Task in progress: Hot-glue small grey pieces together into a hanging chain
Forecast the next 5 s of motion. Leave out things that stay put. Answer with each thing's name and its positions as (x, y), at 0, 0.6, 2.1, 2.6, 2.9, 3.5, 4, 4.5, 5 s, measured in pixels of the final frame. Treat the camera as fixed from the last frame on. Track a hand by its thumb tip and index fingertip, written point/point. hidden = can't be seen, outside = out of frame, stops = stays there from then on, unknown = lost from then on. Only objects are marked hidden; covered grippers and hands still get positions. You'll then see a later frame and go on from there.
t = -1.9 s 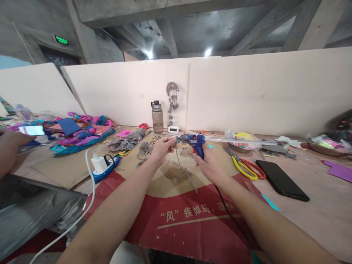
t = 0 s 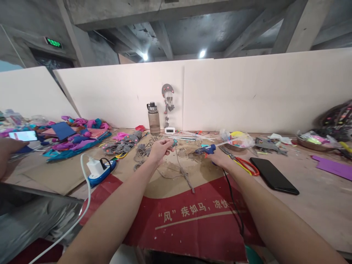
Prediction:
blue hot glue gun: (207, 150) (216, 156) stops
grey string chain with grey and teal piece: (175, 143) (184, 148) (188, 151) (187, 154) (187, 156) (187, 157) (187, 159) (186, 160) (188, 156)
left hand: (176, 141)/(174, 144) (183, 146)/(183, 148) (186, 150)/(187, 150) (178, 147)/(179, 146) (184, 152)/(183, 155) (185, 154)/(186, 155) (188, 158)/(187, 158) (186, 159)/(186, 160) (185, 154)/(186, 151)
right hand: (208, 154)/(213, 153) (185, 152)/(188, 149) (191, 149)/(191, 152) (193, 153)/(190, 154) (192, 155)/(191, 156) (192, 156)/(190, 157) (192, 157)/(190, 157) (192, 157)/(189, 158) (193, 154)/(192, 157)

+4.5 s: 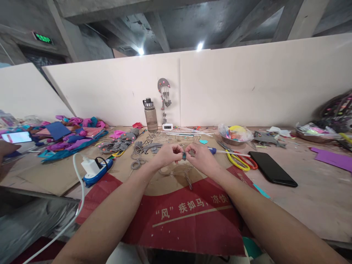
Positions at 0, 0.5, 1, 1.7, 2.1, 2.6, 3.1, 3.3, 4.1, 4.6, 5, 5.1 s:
grey string chain with grey and teal piece: (184, 156) (185, 153) (191, 148) (192, 148) (192, 148) (188, 151) (188, 152) (188, 152) (186, 153) stops
left hand: (183, 156)/(183, 156) (182, 150)/(183, 147) (166, 144)/(165, 150) (172, 146)/(171, 146) (169, 142)/(171, 148) (170, 142)/(172, 146) (172, 140)/(170, 149) (181, 147)/(183, 151) (187, 152)/(187, 153) stops
right hand: (189, 154)/(186, 154) (190, 150)/(189, 153) (195, 145)/(196, 150) (196, 144)/(197, 150) (196, 144)/(197, 149) (193, 148)/(191, 151) (192, 149)/(190, 152) (192, 149)/(191, 151) (190, 151)/(188, 151) stops

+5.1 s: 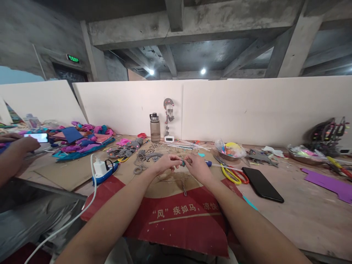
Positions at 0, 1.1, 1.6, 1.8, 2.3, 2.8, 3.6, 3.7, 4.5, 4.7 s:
left hand: (183, 163)/(183, 164) (185, 160)/(181, 159) (182, 163)/(184, 163) (183, 165)/(184, 165) (184, 162)/(182, 162) (183, 163)/(182, 160) (181, 159)/(179, 158) (181, 158)/(178, 157) (185, 161)/(181, 158) (185, 161)/(181, 158)
right hand: (187, 161)/(185, 162) (186, 158)/(187, 155) (186, 162)/(184, 165) (185, 163)/(182, 164) (186, 162)/(183, 161) stops

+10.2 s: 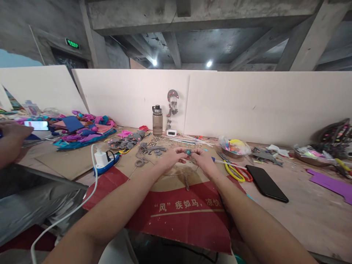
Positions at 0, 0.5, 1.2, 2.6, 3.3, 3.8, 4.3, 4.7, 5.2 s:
blue hot glue gun: (213, 159) (213, 159) (213, 159) (213, 159) (207, 160) (203, 149) (198, 138) (192, 142) (189, 143)
grey string chain with grey and teal piece: (188, 153) (185, 154) (187, 154) (162, 140) (153, 130) (159, 131) (168, 141) (171, 141) (172, 142)
left hand: (189, 155)/(190, 154) (185, 154)/(183, 153) (189, 155)/(185, 153) (163, 137)/(160, 138) (152, 129)/(150, 131) (159, 129)/(158, 130) (169, 137)/(168, 140) (172, 139)/(171, 141) (174, 140)/(173, 142)
right hand: (191, 154)/(191, 156) (188, 156)/(189, 151) (190, 152)/(190, 155) (185, 155)/(184, 159) (201, 153)/(203, 160) unknown

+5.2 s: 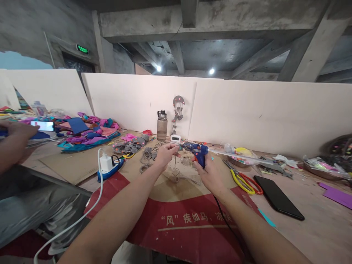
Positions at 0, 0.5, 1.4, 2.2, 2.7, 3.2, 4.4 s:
blue hot glue gun: (199, 151) (198, 152) (198, 152) (200, 151) (212, 156) (211, 172) (211, 172)
grey string chain with grey and teal piece: (179, 149) (179, 149) (179, 148) (178, 148) (177, 146) (180, 148) (192, 159)
left hand: (181, 146)/(179, 149) (181, 146)/(179, 148) (180, 146)/(178, 148) (179, 145)/(177, 147) (177, 144)/(176, 146) (180, 149)/(181, 148) (193, 157)/(192, 158)
right hand: (196, 161)/(196, 154) (196, 161)/(195, 153) (196, 161)/(195, 153) (196, 160)/(197, 154) (211, 164)/(210, 162) unknown

